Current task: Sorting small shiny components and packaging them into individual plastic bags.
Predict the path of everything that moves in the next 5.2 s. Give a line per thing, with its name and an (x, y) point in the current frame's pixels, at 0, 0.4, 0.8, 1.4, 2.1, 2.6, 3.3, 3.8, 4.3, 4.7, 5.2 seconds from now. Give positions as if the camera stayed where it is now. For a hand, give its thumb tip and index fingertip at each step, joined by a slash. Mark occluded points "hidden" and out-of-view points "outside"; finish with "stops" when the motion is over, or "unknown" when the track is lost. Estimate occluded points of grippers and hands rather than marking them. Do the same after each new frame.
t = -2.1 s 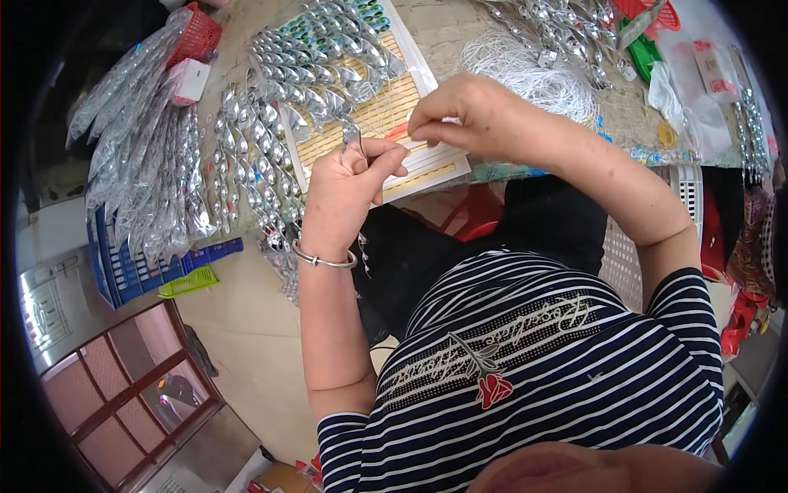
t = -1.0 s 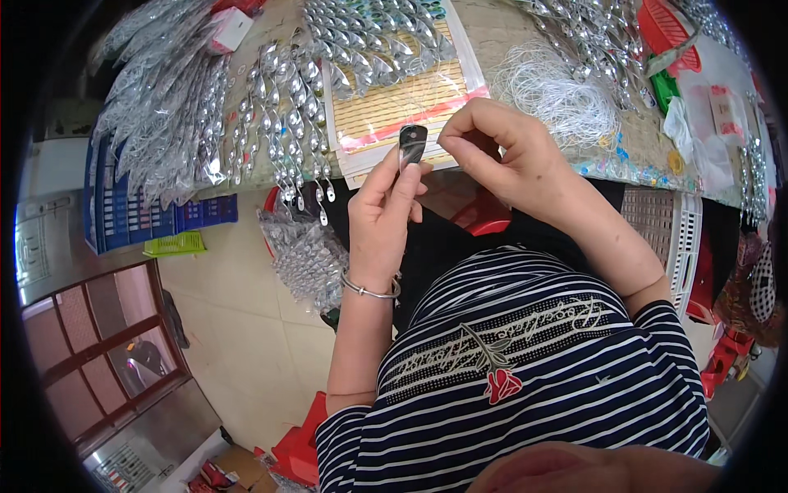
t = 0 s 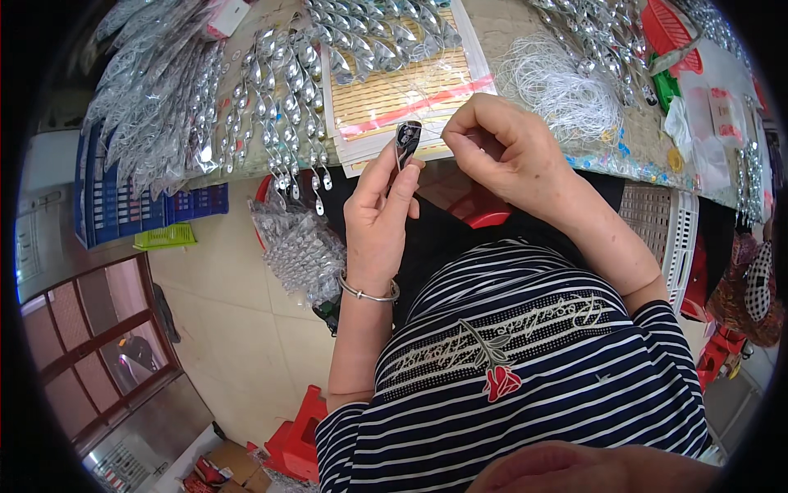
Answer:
twisted silver strip: (401, 173) (402, 173) (417, 179) (423, 184) (418, 200) (396, 226) (398, 230) (405, 229) (408, 231) (408, 230) (411, 219)
thin white string: hidden hidden (436, 143) (436, 145) (454, 172) (453, 189) (460, 177) (465, 174) (465, 171) (458, 184) (454, 176)
left hand: (413, 170)/(402, 138) (413, 172)/(401, 138) (435, 188)/(418, 140) (441, 195)/(428, 145) (433, 204)/(435, 164) (437, 197)/(445, 186) (440, 186)/(448, 174) (449, 195)/(458, 187) (455, 197)/(462, 190) (457, 195)/(464, 188) (451, 187)/(455, 176)
right hand: (452, 142)/(459, 140) (454, 149)/(458, 144) (444, 152)/(450, 143) (450, 158)/(453, 150) (447, 152)/(442, 158) (462, 179)/(459, 182) (485, 177)/(486, 177) (480, 156)/(477, 158) (475, 146)/(467, 151) (465, 176)/(459, 175) (464, 168)/(462, 167)

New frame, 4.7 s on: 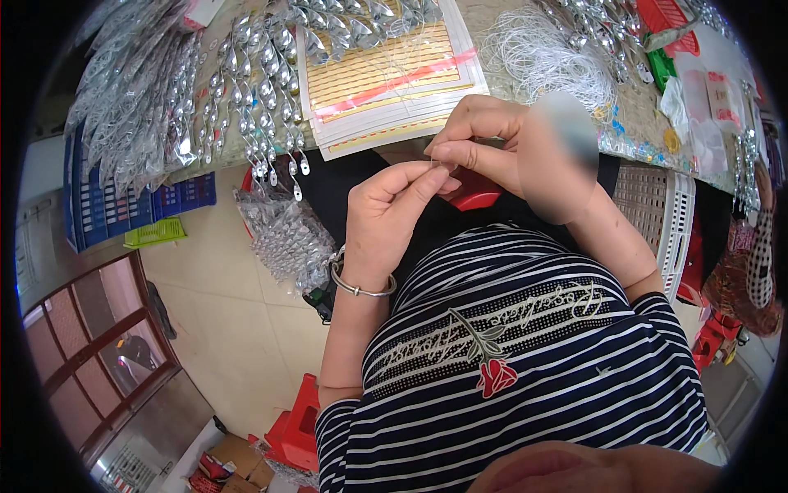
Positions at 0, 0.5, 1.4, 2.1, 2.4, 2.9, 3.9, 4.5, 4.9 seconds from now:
twisted silver strip: (387, 213) (389, 201) (387, 211) (368, 221) (369, 216) (369, 222) (380, 216) (383, 216) (387, 215)
thin white string: (438, 163) (434, 154) (443, 161) (456, 166) (442, 158) (422, 163) (428, 168) stops
left hand: (438, 175)/(446, 167) (431, 166)/(435, 154) (431, 179)/(434, 170) (428, 187)/(429, 174) (428, 177)/(431, 166) (424, 175)/(430, 170) (425, 177)/(432, 176) stops
right hand: (445, 153)/(439, 152) (443, 145)/(443, 144) (456, 162)/(438, 149) (484, 149)/(482, 155) (470, 153)/(465, 165) (447, 189)/(444, 182) (431, 157)/(426, 159) (445, 172)/(441, 162) (446, 172)/(443, 161)

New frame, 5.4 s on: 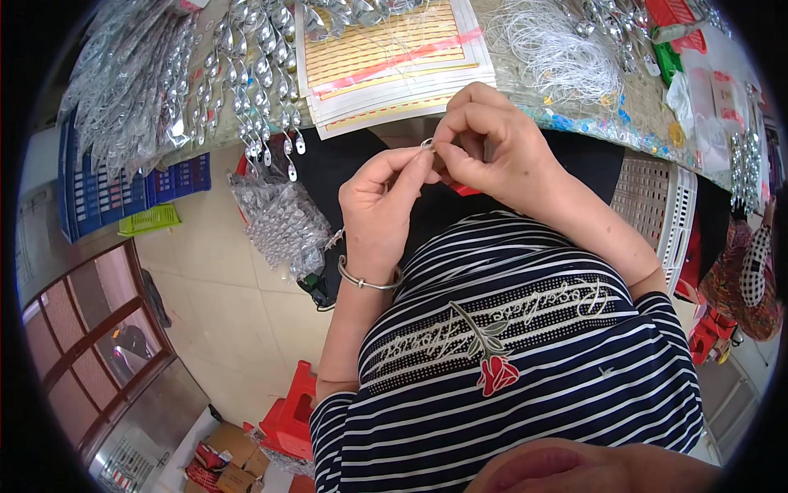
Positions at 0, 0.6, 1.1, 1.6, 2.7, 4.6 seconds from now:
twisted silver strip: (373, 203) (362, 219) (356, 222) (368, 235) (337, 134) hidden
thin white string: (428, 143) (442, 144) (469, 139) (453, 158) hidden hidden
left hand: (424, 161)/(430, 154) (436, 160)/(439, 150) (439, 178)/(444, 171) (430, 211)/(431, 191) (336, 179)/(324, 153) (294, 152)/(300, 143)
right hand: (445, 150)/(448, 147) (447, 136)/(441, 137) (515, 61)/(513, 68) (477, 83)/(478, 91) (323, 76)/(302, 77) (312, 85)/(263, 93)

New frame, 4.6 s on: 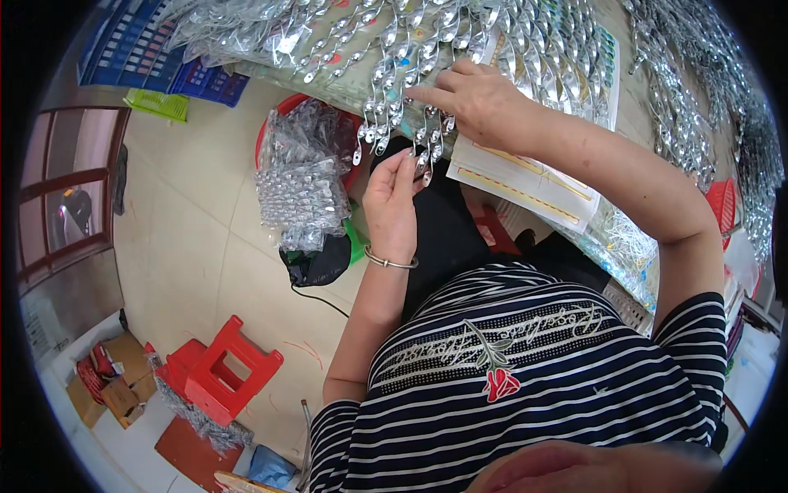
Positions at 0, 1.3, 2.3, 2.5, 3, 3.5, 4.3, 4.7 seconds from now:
bunch of twisted silver strips: (428, 76) (426, 75) (420, 69) (417, 64) (422, 62) (421, 60) (431, 56) (427, 61)
left hand: (407, 160)/(411, 151) (400, 159)/(404, 148) (394, 214)/(397, 201) (397, 221)/(400, 208) (357, 187)/(358, 172) (386, 96)/(366, 66) (389, 103)/(381, 89) (382, 111)/(378, 98)
right hand: (462, 112)/(418, 85) (463, 114)/(412, 92) (463, 107)/(397, 87) (455, 102)/(383, 84) (449, 98)/(395, 83) (438, 100)/(402, 85) (444, 107)/(416, 91) (444, 104)/(411, 86)

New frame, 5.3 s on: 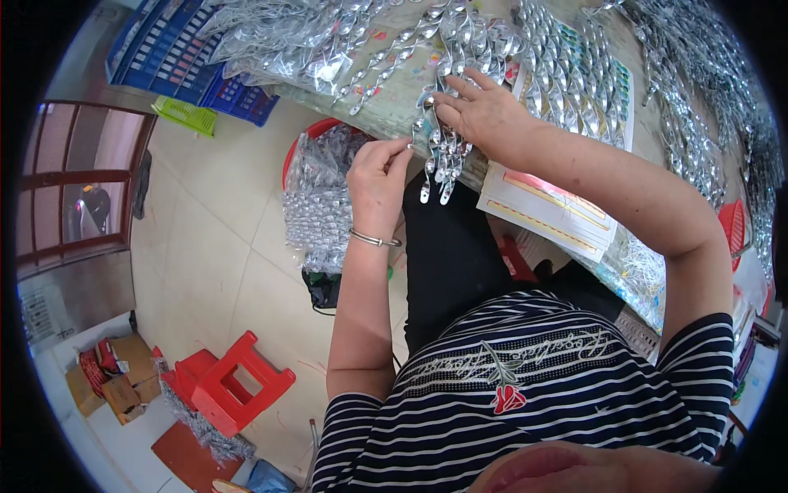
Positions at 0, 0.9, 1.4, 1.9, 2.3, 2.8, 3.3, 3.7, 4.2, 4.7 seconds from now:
bunch of twisted silver strips: (458, 99) (458, 89) (446, 90) (449, 87) (420, 66) (592, 60) (595, 266) (599, 275) (571, 268) (616, 251)
left hand: (407, 153)/(406, 143) (368, 97)/(366, 74) (395, 130)/(393, 109) (369, 189)/(359, 175) (415, 268)/(413, 257) (427, 230)/(425, 208) (605, 182)/(565, 95) (670, 129)/(657, 83) (604, 133)/(608, 100) (545, 145)/(527, 97)
right hand: (479, 126)/(443, 107) (467, 140)/(420, 112) (462, 128)/(400, 88) (454, 121)/(427, 109) (406, 90)/(396, 79) (581, 70)/(530, 29) (584, 270)/(574, 251) (585, 278)/(573, 259) (560, 277)/(549, 239) (611, 241)/(603, 224)

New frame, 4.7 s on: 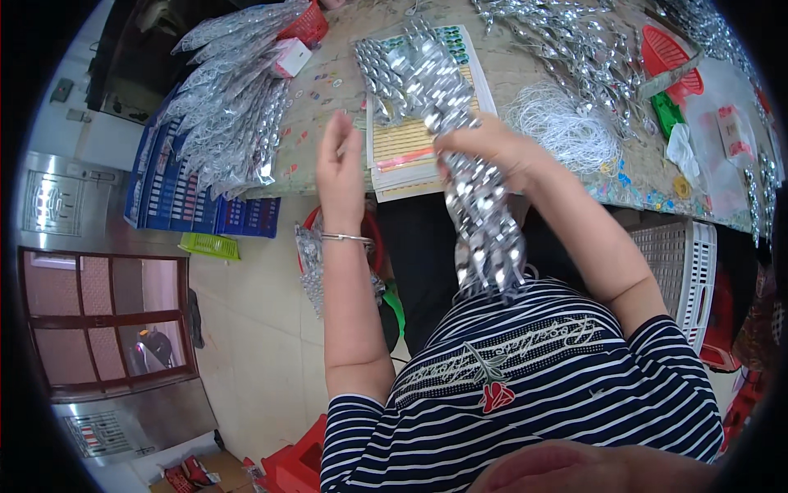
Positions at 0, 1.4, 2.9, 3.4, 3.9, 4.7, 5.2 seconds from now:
bunch of twisted silver strips: (465, 154) (518, 123) (503, 144) (427, 84) (431, 87) (450, 95) (450, 95)
clear plastic bag with silver strips: (406, 96) (424, 78) (421, 80) (417, 69) (422, 73) (454, 113) (441, 98)
left hand: (355, 132)/(338, 114) (436, 82)/(433, 77) (503, 80)/(498, 76) (495, 91)/(493, 82) (480, 117)/(477, 102) (472, 127)/(471, 110) (455, 151)/(452, 128)
right hand: (438, 149)/(437, 144) (515, 161)/(505, 149) (440, 99)/(445, 84) (422, 67)/(422, 57) (415, 75)/(420, 57) (504, 199)/(496, 187) (466, 181)/(461, 172)

